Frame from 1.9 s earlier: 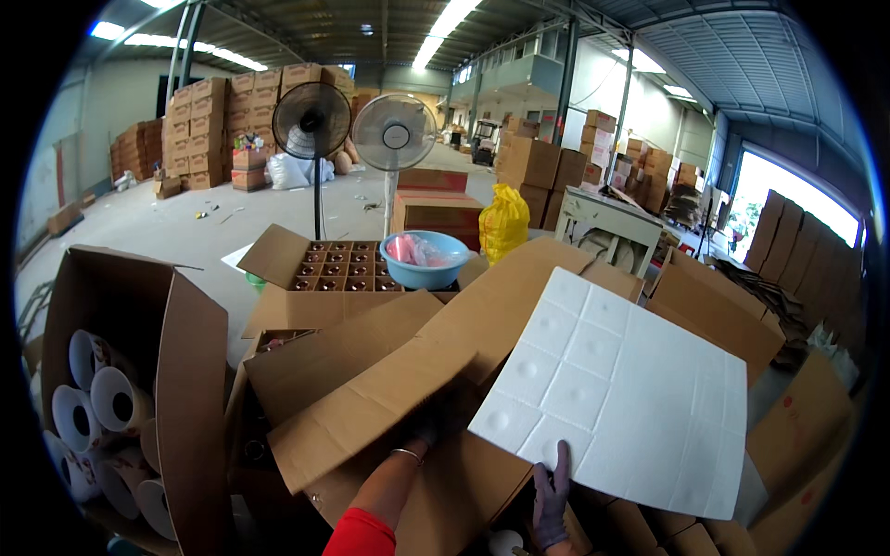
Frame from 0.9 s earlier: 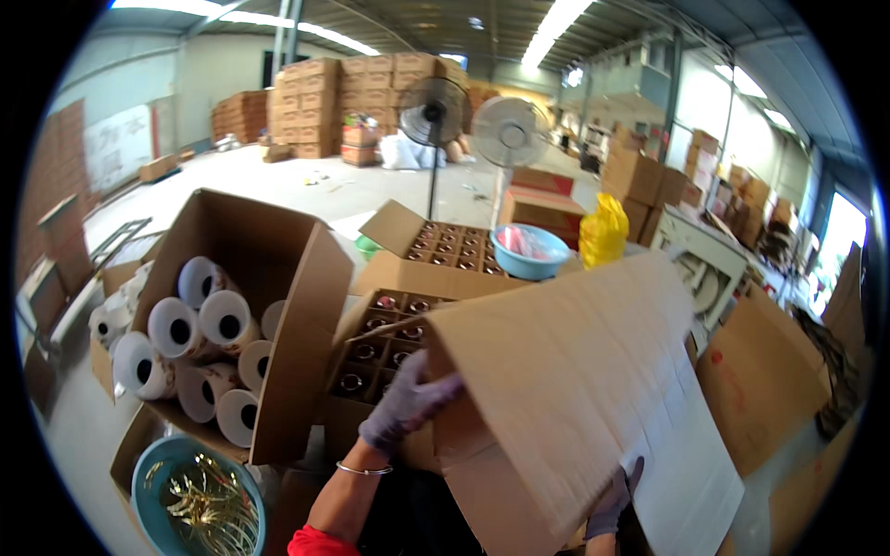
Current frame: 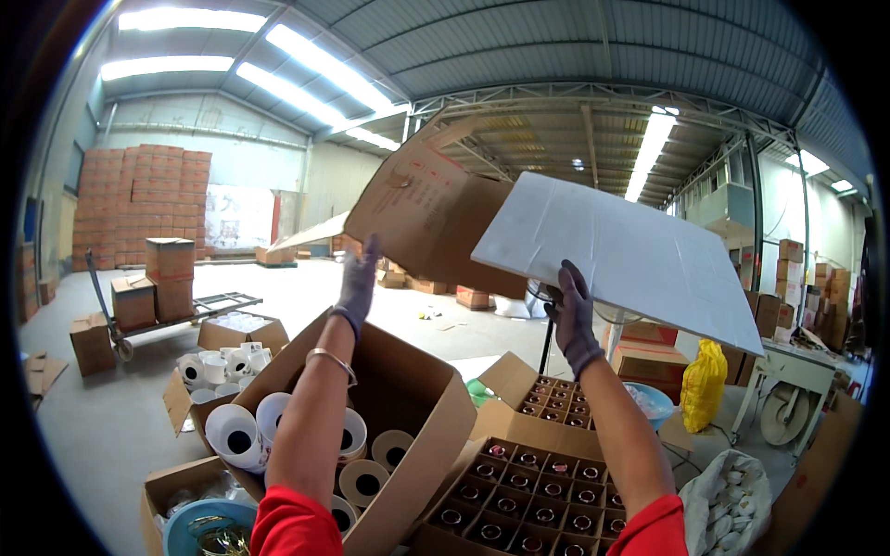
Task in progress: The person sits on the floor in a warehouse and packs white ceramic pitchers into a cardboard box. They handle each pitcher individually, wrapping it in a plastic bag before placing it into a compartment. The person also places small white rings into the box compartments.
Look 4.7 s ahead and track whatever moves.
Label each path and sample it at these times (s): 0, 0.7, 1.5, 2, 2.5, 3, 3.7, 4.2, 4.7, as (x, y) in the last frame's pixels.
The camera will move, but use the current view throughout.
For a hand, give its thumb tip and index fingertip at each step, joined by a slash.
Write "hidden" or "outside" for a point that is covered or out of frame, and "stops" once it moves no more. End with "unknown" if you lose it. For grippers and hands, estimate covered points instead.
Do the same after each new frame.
folded brown cardboard carton: (424, 208) hidden hidden hidden hidden hidden hidden hidden (465, 377)
white foam sheet: (619, 257) (439, 377) hidden hidden hidden (92, 435) stops
bunch of white plastic rings: hidden hidden hidden hidden hidden hidden hidden (492, 551) (555, 515)
left hand: (379, 249)/(368, 248) (325, 467)/(337, 462) outside unknown
right hand: (564, 272)/(564, 263) (488, 537)/(465, 512) outside outside outside outside outside outside/(532, 547) (600, 506)/(605, 504)

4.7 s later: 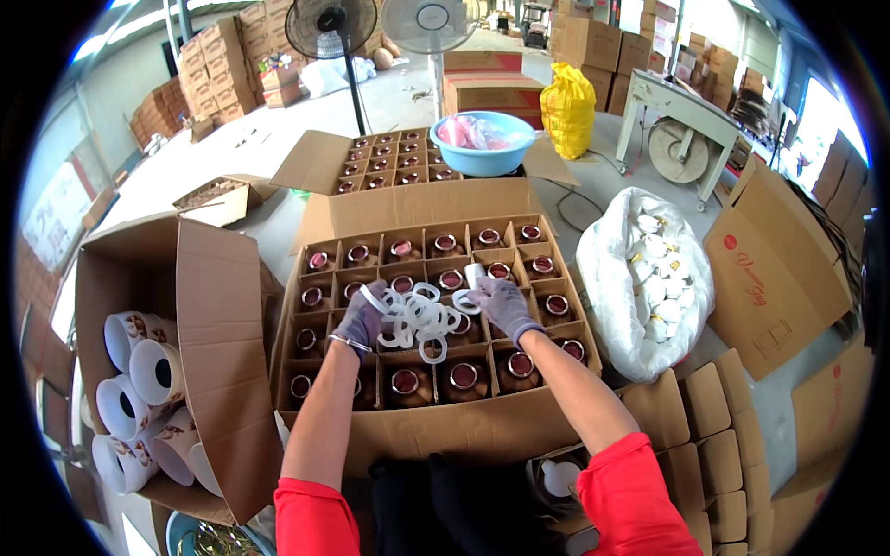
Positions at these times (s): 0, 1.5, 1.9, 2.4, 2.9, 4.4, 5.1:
white plastic ring: (373, 299) (369, 363) (356, 372) (349, 385) stops
white plastic ring: (467, 300) (516, 365) (514, 366) (517, 365) stops
white plastic ring: (432, 349) (432, 349) (432, 349) (432, 349) (413, 374) (301, 381) (301, 381)
white plastic ring: hidden hidden hidden hidden hidden (483, 332) (465, 380)
left hand: (384, 282)/(394, 286) (369, 361)/(373, 361) (350, 365)/(353, 368) (347, 390)/(333, 386) (400, 373)/(412, 380) (367, 342)/(364, 341) (425, 503)/(487, 498)
right hand: (469, 292)/(476, 284) (523, 359)/(527, 358) (512, 378)/(508, 354) (476, 368)/(477, 359) (438, 393)/(432, 383) (489, 324)/(493, 326) (477, 379)/(475, 366)

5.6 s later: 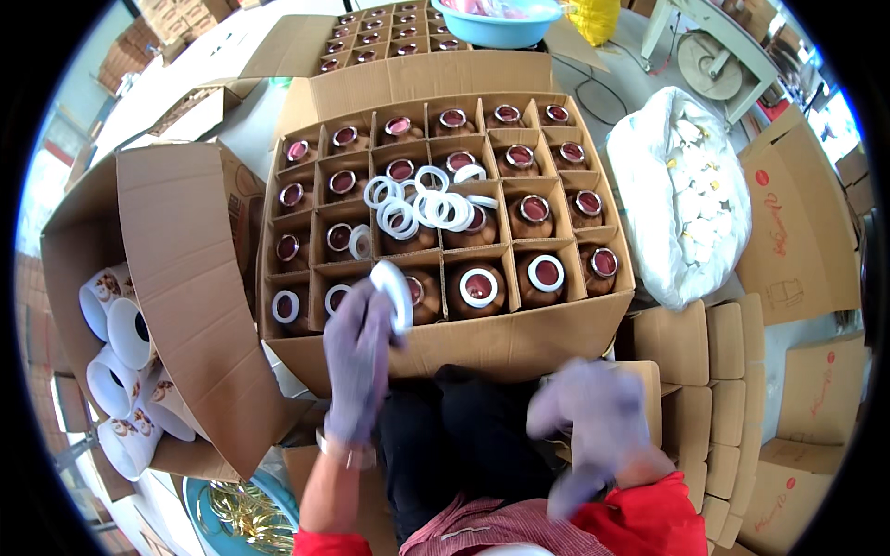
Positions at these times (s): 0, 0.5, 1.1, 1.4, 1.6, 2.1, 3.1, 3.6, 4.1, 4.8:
white plastic ring: hidden (587, 272) (604, 260) (601, 260) (594, 259) stops
white plastic ring: hidden hidden (345, 248) (304, 234) (275, 242) (282, 256) stops
white plastic ring: (360, 242) (360, 242) (360, 242) (360, 242) (360, 242) (360, 242) (338, 241) (330, 240) (332, 245) (333, 251)
white plastic ring: hidden hidden hidden hidden hidden hidden hidden (440, 207) (517, 168) (570, 155)
left hand: (381, 302)/(396, 299) (390, 297)/(378, 299) (333, 249)/(329, 243) (291, 236)/(289, 234) (272, 247)/(269, 245) (290, 278)/(287, 259) (348, 265)/(348, 258) (335, 264)/(330, 254) (320, 258)/(320, 237) (483, 331)/(495, 296)
right hand: (523, 456)/(536, 423) (595, 282)/(593, 269) (611, 261)/(613, 254) (604, 265)/(609, 246) (589, 276)/(598, 244) (582, 276)/(596, 244) (567, 256)/(566, 230) (456, 236)/(453, 221) (532, 178)/(530, 160) (579, 149)/(578, 144)

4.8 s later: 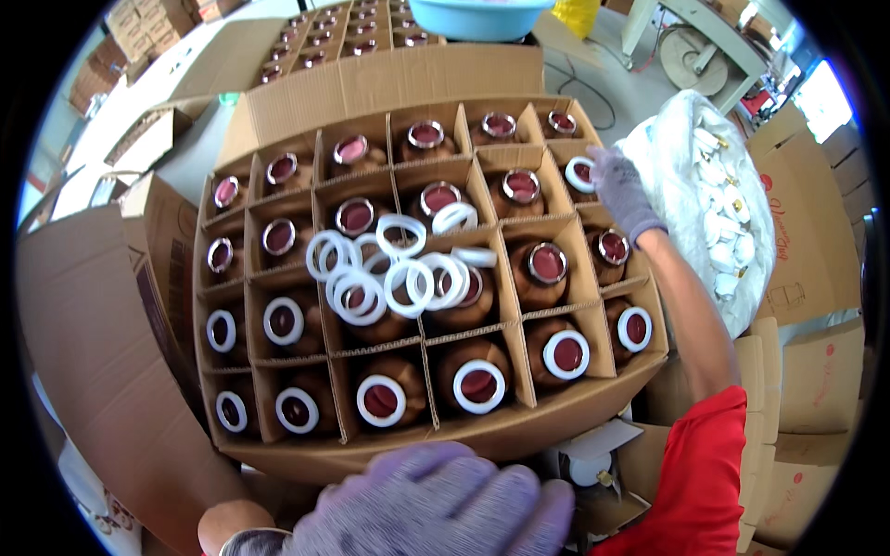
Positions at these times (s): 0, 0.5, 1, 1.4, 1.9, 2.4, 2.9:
white plastic ring: (455, 218) (455, 218) (464, 194) (430, 216) (425, 224) stops
white plastic ring: hidden hidden (333, 225) (274, 245) stops
white plastic ring: hidden hidden (329, 193) (266, 234) (233, 246) (204, 257) (211, 262)
left hand: (524, 550)/(542, 498) (509, 377)/(517, 347) (320, 208)/(325, 202) (259, 234)/(259, 246) (261, 248)/(274, 219) (196, 274)/(193, 269) (219, 272)/(207, 244)
right hand: (589, 165)/(586, 158) (542, 176)/(539, 158) (467, 190)/(458, 172) (435, 208)/(429, 196) (431, 217)/(427, 195) stops

